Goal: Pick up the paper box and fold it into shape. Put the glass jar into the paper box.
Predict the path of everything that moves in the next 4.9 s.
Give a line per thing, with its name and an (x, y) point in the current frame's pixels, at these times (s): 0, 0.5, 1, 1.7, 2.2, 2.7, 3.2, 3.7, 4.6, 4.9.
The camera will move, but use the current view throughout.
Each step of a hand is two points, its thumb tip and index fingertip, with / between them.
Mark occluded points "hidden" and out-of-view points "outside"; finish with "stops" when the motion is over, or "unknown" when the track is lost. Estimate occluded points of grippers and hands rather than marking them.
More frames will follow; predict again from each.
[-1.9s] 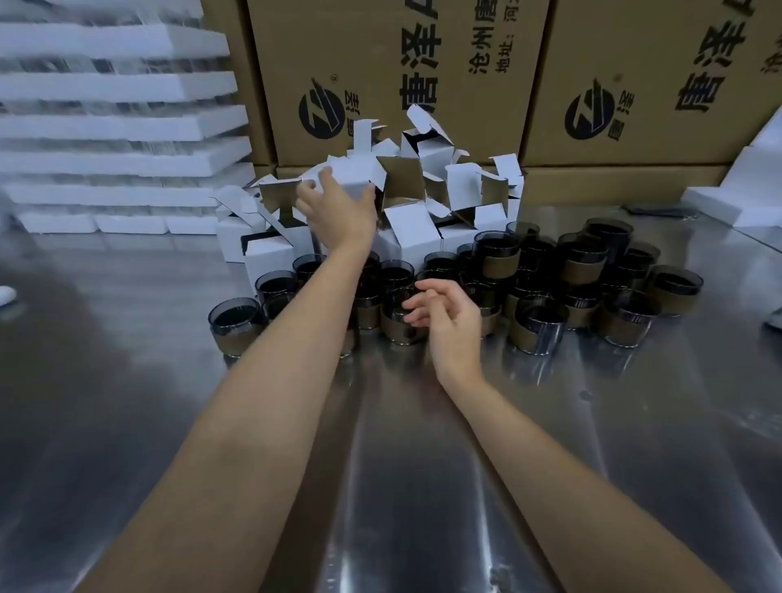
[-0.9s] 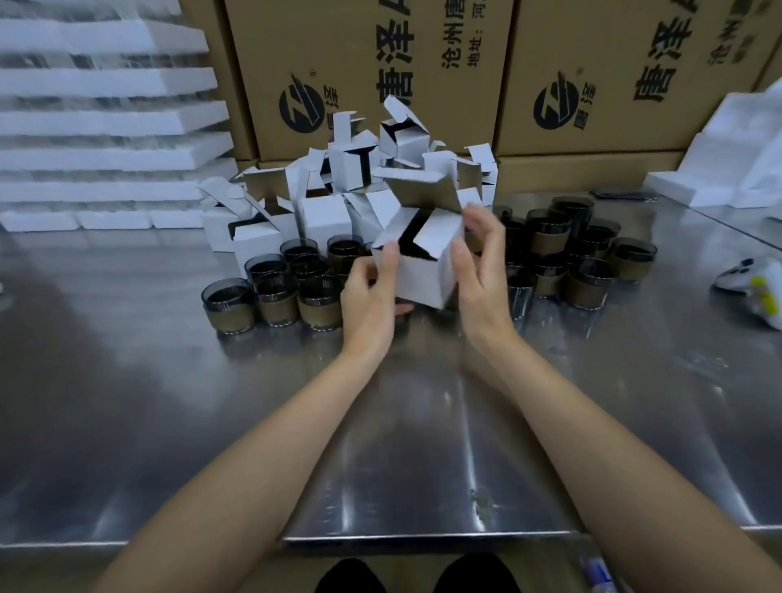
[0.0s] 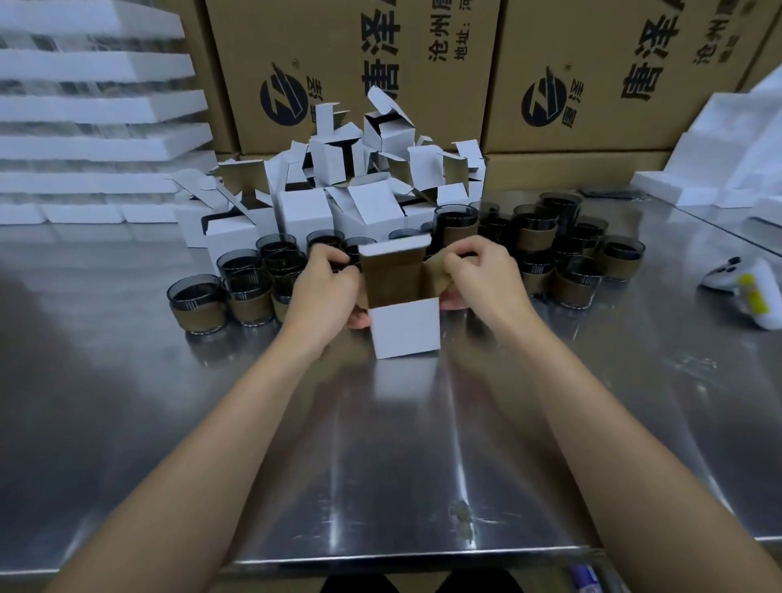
white paper box: (404, 313) (393, 317) (412, 335) (395, 321) (397, 315) stops
dark glass jar with brown sleeve: (457, 224) (457, 224) (457, 224) (453, 226) (461, 226) (432, 217) (402, 248) (405, 260) (397, 292) (397, 292)
left hand: (345, 267)/(353, 260) (363, 284)/(346, 291) (385, 302)/(362, 304) (360, 285)/(359, 257) (361, 269)/(342, 242) (397, 257)/(370, 203) (404, 278)/(374, 209) (380, 289)/(386, 230) (314, 270)/(315, 234) (364, 271)/(334, 240)
right hand: (448, 260)/(439, 257) (420, 266)/(435, 281) (432, 239)/(435, 260) (466, 215)/(469, 202) (470, 224)/(471, 217) (431, 181)/(422, 207) (416, 217)/(412, 229) (423, 253)/(423, 256) (465, 236)/(444, 229) (419, 265)/(424, 251)

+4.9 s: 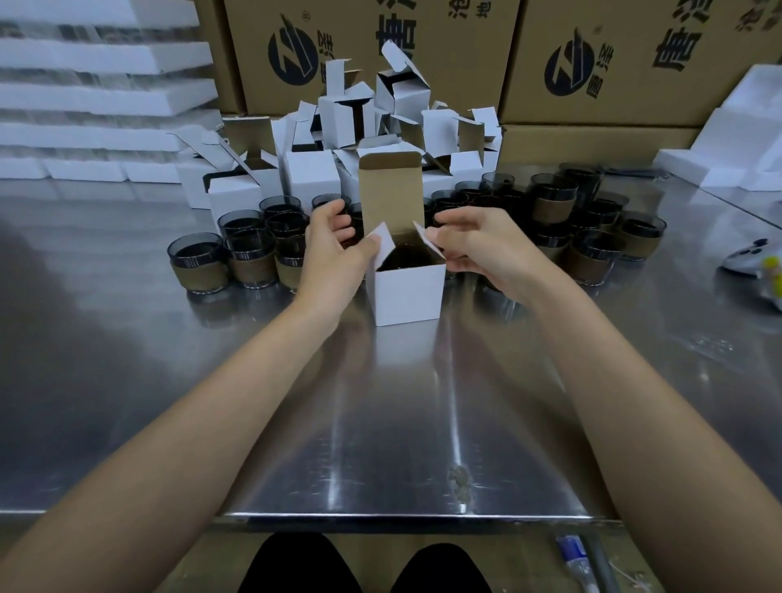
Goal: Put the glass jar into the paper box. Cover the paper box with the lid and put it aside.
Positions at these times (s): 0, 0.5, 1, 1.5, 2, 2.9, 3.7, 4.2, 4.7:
left hand: (371, 235)/(340, 201) (382, 245)/(395, 233) (395, 267)/(401, 237) (386, 241)/(398, 228) (385, 255)/(393, 230) (388, 264)/(397, 226) (398, 278)/(408, 261) (386, 256)/(403, 245) (392, 257)/(375, 228)
right hand: (428, 230)/(434, 217) (434, 242)/(415, 235) (418, 255)/(416, 239) (419, 243)/(413, 235) (418, 250)/(418, 236) (417, 260)/(410, 237) (419, 255)/(415, 239) (415, 268)/(415, 265) (425, 272)/(425, 260)

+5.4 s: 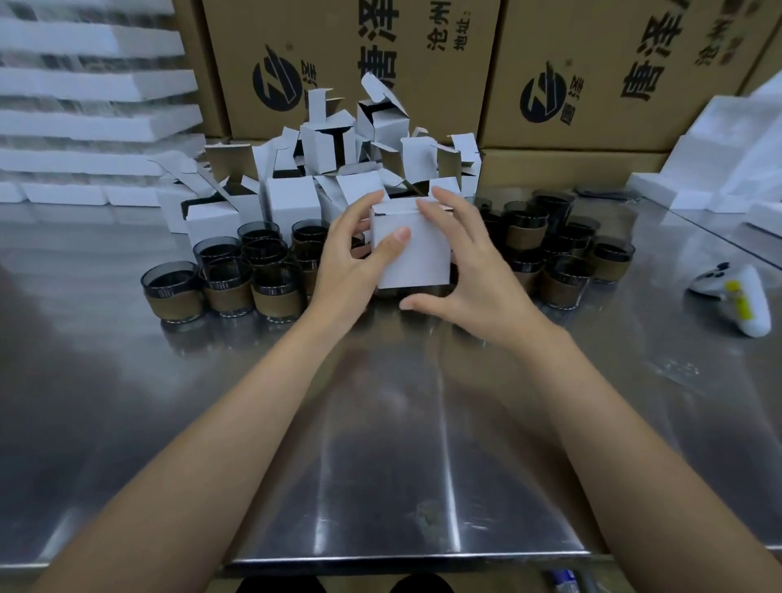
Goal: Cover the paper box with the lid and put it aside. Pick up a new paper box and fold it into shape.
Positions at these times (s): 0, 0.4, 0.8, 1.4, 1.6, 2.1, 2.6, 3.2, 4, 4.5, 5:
white paper box: (412, 246) (454, 228) (471, 188) (468, 172) (474, 175) (516, 166) (503, 198) (497, 189) stops
left hand: (402, 227)/(384, 195) (445, 209)/(428, 178) (461, 175)/(438, 146) (450, 156)/(462, 148) (453, 154)/(466, 146) (477, 206)/(479, 208) (468, 195)/(476, 202) (453, 195)/(460, 203) (389, 218)/(396, 220) (380, 277)/(394, 282) (396, 275)/(396, 298)
right hand: (405, 291)/(420, 205) (456, 256)/(468, 196) (514, 166)/(509, 152) (466, 167)/(468, 138) (468, 169)/(473, 139) (505, 170)/(536, 134) (503, 203)/(510, 183) (511, 182)/(519, 196) (409, 254)/(409, 277) (393, 281)/(392, 304) (382, 209)/(388, 215)

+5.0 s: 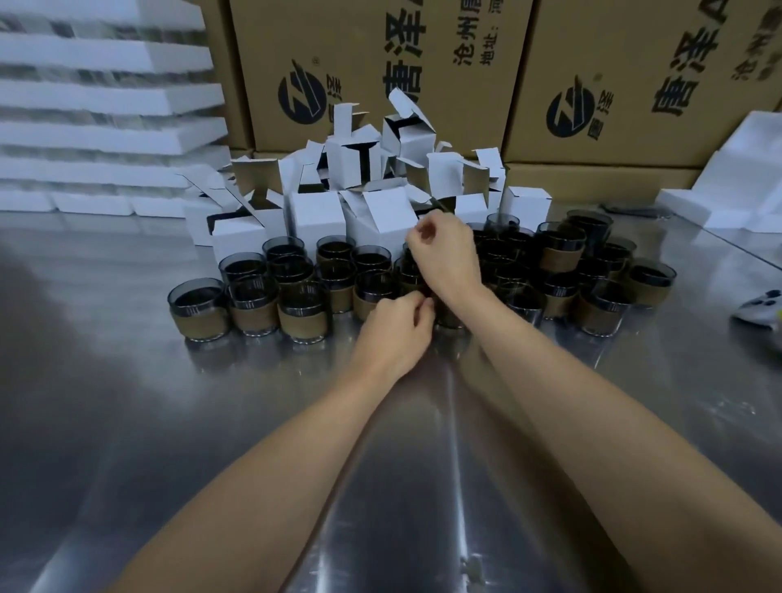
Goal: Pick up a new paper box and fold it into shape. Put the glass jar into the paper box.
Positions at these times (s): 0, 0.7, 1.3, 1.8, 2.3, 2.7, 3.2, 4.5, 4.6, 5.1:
white paper box: (381, 219) (391, 197) (452, 288) (416, 325) (426, 340) (418, 339) (419, 335) (411, 330) stops
left hand: (427, 297)/(425, 320) (430, 297)/(429, 319) (405, 300)/(419, 311) (385, 268)/(403, 265) (415, 314)/(378, 248) (409, 312)/(363, 240) (413, 310)/(399, 266) (359, 272)/(363, 290) (354, 270)/(366, 279) (359, 282)/(367, 262)
right hand: (413, 228)/(418, 233) (386, 168)/(417, 176) (494, 235)/(481, 246) (449, 278)/(438, 265) (451, 281)/(434, 269) (425, 295)/(426, 248) (411, 295)/(433, 262) (450, 296)/(485, 336) (453, 295)/(482, 335) (451, 277)/(453, 311)

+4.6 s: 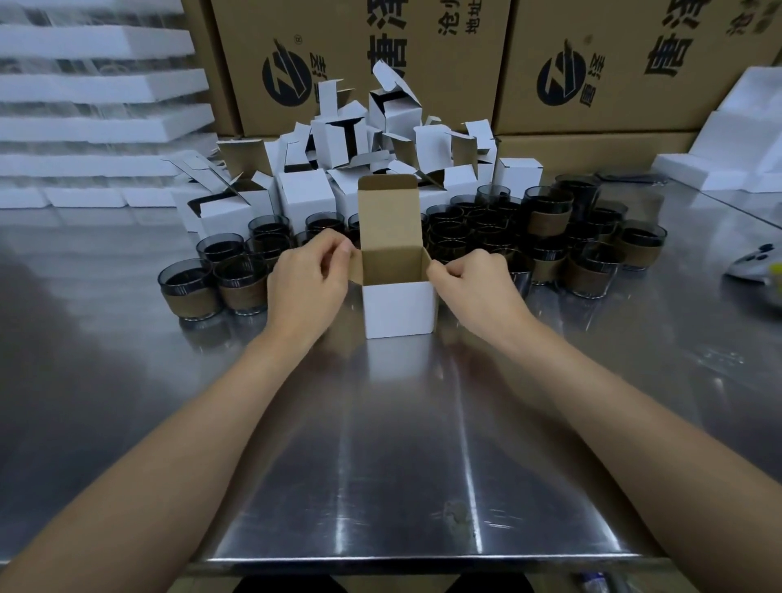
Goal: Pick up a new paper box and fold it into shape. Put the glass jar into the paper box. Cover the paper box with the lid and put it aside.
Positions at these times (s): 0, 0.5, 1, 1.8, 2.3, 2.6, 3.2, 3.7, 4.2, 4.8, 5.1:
dark glass jar with brown sleeve: (518, 273) (508, 278) (498, 283) (508, 244) (417, 228) (397, 234) (401, 244) (401, 260) stops
left hand: (338, 239)/(352, 249) (346, 252)/(353, 234) (389, 257)/(385, 259) (392, 266)/(380, 272) (412, 261)/(374, 199) (393, 244)/(365, 189) (402, 269)/(379, 217) (401, 269)/(391, 267) (344, 235)/(336, 213) (327, 231)/(359, 229) (366, 253)/(386, 240)
right hand: (439, 260)/(466, 296) (435, 241)/(439, 276) (506, 282)/(496, 275) (522, 223)/(521, 229) (449, 217)/(438, 208) (428, 220)/(419, 200) (433, 235)/(422, 219) (431, 256)/(418, 258) (433, 244)/(422, 240) (467, 228)/(468, 196) (426, 248)/(422, 214)

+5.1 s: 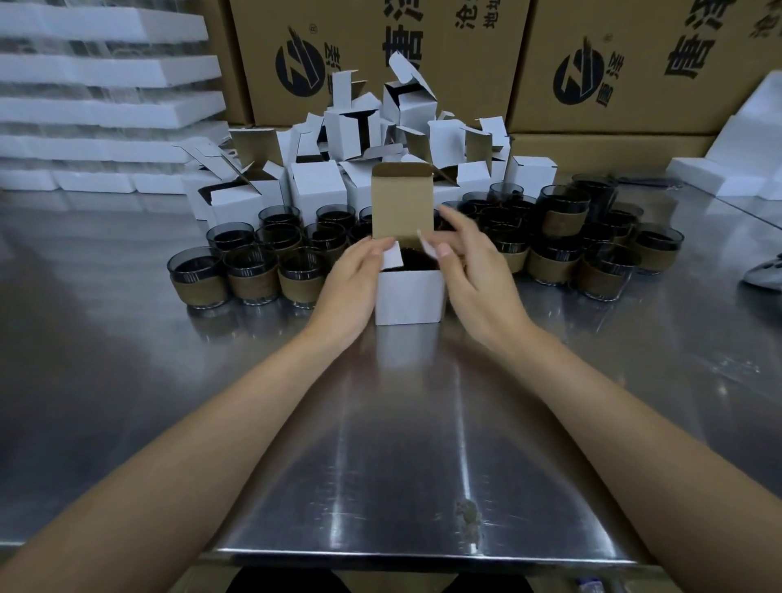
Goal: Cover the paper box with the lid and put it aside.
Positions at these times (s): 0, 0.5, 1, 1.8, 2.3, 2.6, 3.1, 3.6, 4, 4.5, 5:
white paper box: (408, 287) (409, 287) (407, 284) (406, 284) (406, 281) (408, 277) (418, 251) (549, 115) (543, 160) (530, 175) (524, 171)
left hand: (379, 246)/(399, 234) (377, 254)/(391, 221) (397, 265)/(397, 244) (384, 255)/(402, 241) (390, 259)/(399, 227) (408, 278)/(397, 238) (363, 226)/(364, 202) (467, 267)/(456, 238) (459, 245)/(456, 240) (455, 240)/(456, 245) (451, 239)/(453, 251)
right hand: (441, 244)/(437, 208) (437, 254)/(444, 206) (432, 264)/(418, 247) (436, 261)/(416, 248) (419, 276)/(407, 252) (427, 268)/(429, 241) (421, 290)/(438, 217) (539, 147)/(574, 80) (535, 184)/(559, 148) (542, 182)/(543, 172) (534, 166)/(530, 172)

